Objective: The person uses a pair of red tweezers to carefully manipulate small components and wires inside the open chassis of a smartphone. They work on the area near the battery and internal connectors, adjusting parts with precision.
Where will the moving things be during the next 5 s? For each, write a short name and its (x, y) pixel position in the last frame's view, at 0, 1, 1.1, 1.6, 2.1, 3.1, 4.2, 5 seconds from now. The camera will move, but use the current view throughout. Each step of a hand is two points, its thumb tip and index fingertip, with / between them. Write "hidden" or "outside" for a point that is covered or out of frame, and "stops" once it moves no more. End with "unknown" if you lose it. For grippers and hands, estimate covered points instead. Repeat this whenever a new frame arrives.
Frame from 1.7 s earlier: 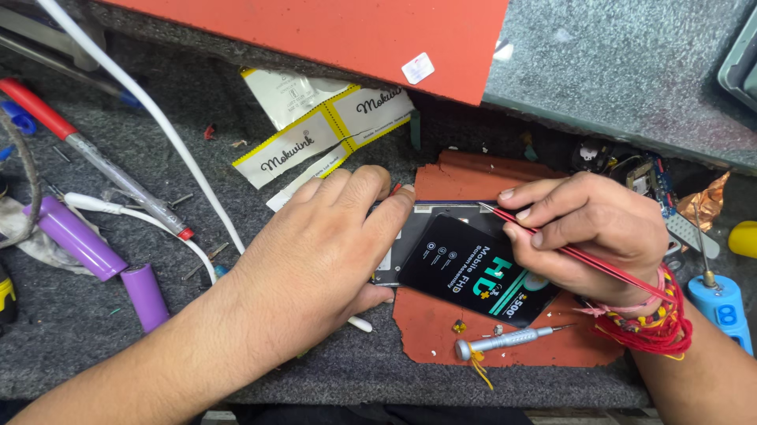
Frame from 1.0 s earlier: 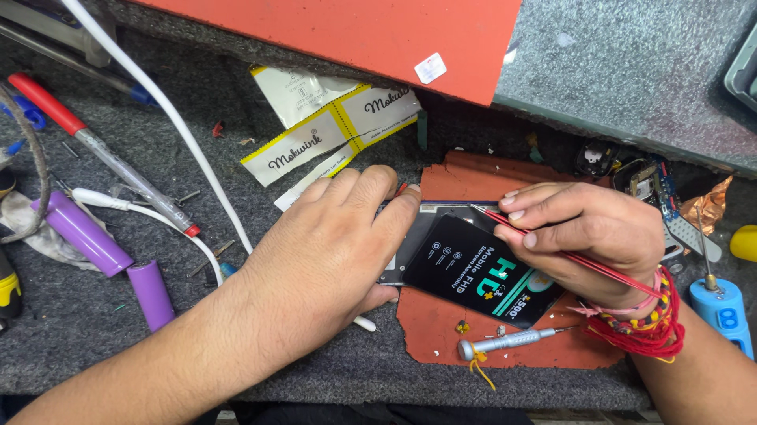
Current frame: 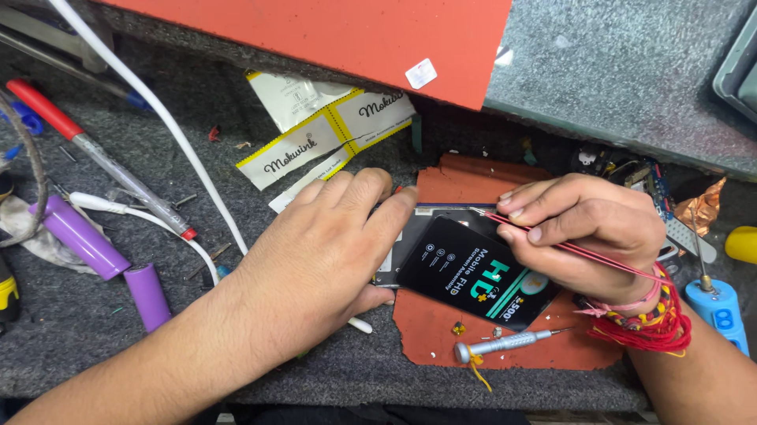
red tweezers: (568, 247) (549, 242) (558, 239) (560, 247) (551, 242) (546, 242) (555, 246) (554, 244)
left hand: (384, 301)/(412, 198) (384, 301)/(430, 203) stops
right hand: (507, 233)/(539, 238) (491, 237)/(513, 232) (498, 231)/(524, 231) (495, 231)/(525, 237) (491, 233)/(515, 232) (488, 236)/(510, 232) (496, 232)/(525, 235) (497, 231)/(525, 236)

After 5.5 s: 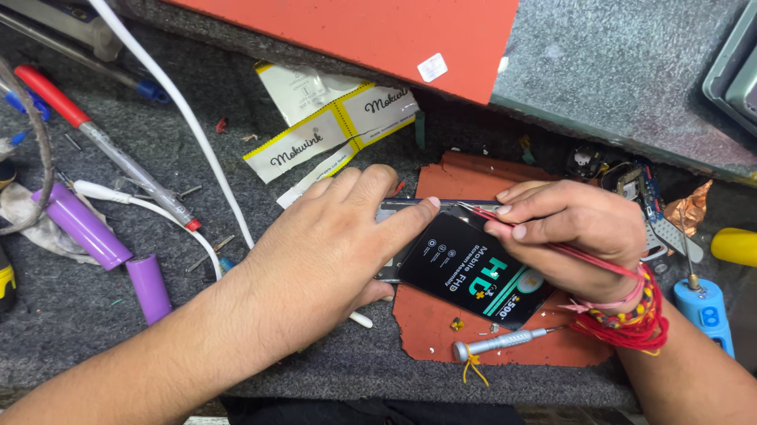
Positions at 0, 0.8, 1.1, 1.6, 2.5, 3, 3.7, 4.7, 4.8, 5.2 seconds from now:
red tweezers: (550, 242) (578, 251) (574, 247) (575, 236) (591, 237) (602, 224) (599, 229) (586, 253) stops
right hand: (496, 237)/(516, 234) (511, 226)/(546, 236) (509, 227)/(543, 236) (505, 225)/(538, 230) (522, 219)/(559, 230) (528, 213)/(566, 221) (522, 213)/(562, 224) (519, 229)/(551, 241) (522, 231)/(554, 243) (516, 231)/(545, 241)

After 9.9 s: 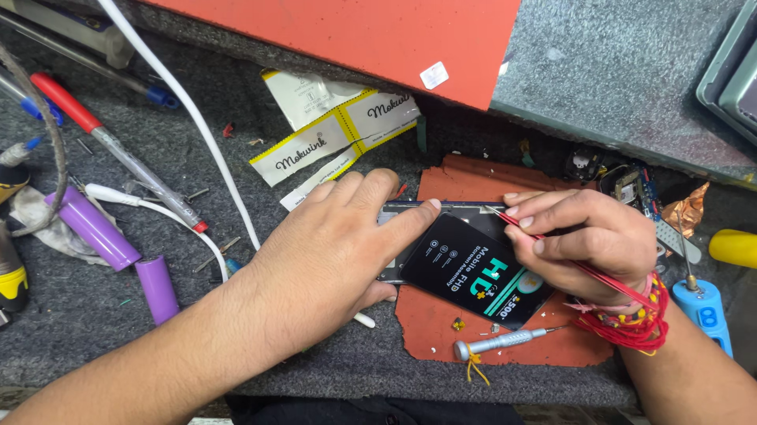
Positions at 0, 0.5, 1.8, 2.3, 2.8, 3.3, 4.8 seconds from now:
red tweezers: (572, 259) (551, 252) (537, 245) (535, 243) (546, 256) (534, 252) (534, 239)
right hand: (511, 232)/(543, 247) (488, 239)/(512, 239) (480, 234)/(506, 236) (477, 233)/(501, 236) (484, 236)/(512, 245) (476, 238)/(498, 243) (473, 230)/(502, 232)

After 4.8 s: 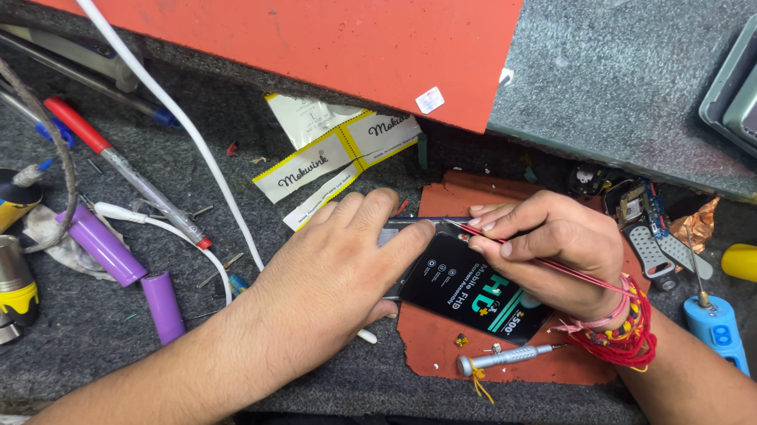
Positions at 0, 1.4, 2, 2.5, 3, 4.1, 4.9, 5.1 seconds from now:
left hand: (392, 312)/(431, 224) (386, 310)/(405, 256) (386, 311)/(406, 257) (386, 310)/(406, 254) (385, 310)/(404, 257) (384, 311)/(406, 258) (385, 311)/(407, 254) (385, 309)/(407, 249)
right hand: (477, 247)/(506, 250) (466, 255)/(486, 250) (466, 251)/(490, 254) (469, 252)/(493, 255) (466, 250)/(490, 252) (467, 250)/(493, 251) (470, 249)/(493, 247) (477, 243)/(505, 249)

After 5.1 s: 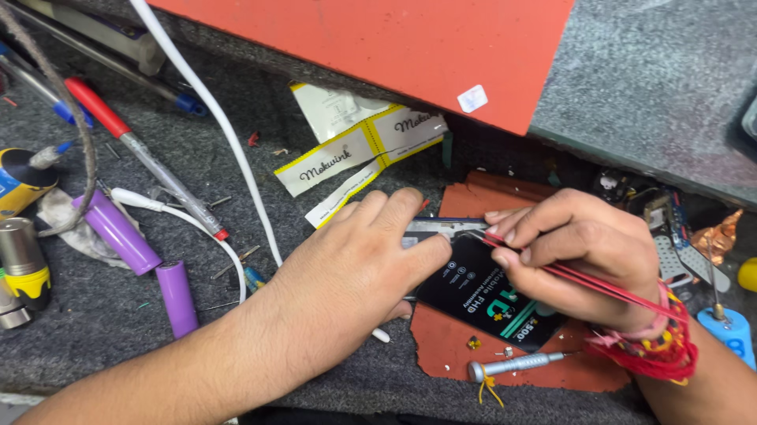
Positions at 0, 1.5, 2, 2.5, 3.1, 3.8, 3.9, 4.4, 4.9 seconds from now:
red tweezers: (569, 273) (546, 263) (542, 264) (545, 265) (547, 268) (541, 259) (544, 262) stops
right hand: (500, 248)/(531, 256) (484, 250)/(507, 252) (480, 257)/(496, 252) (477, 255)/(500, 252) (480, 252)/(509, 257) (478, 253)/(497, 249) (479, 250)/(507, 255) stops

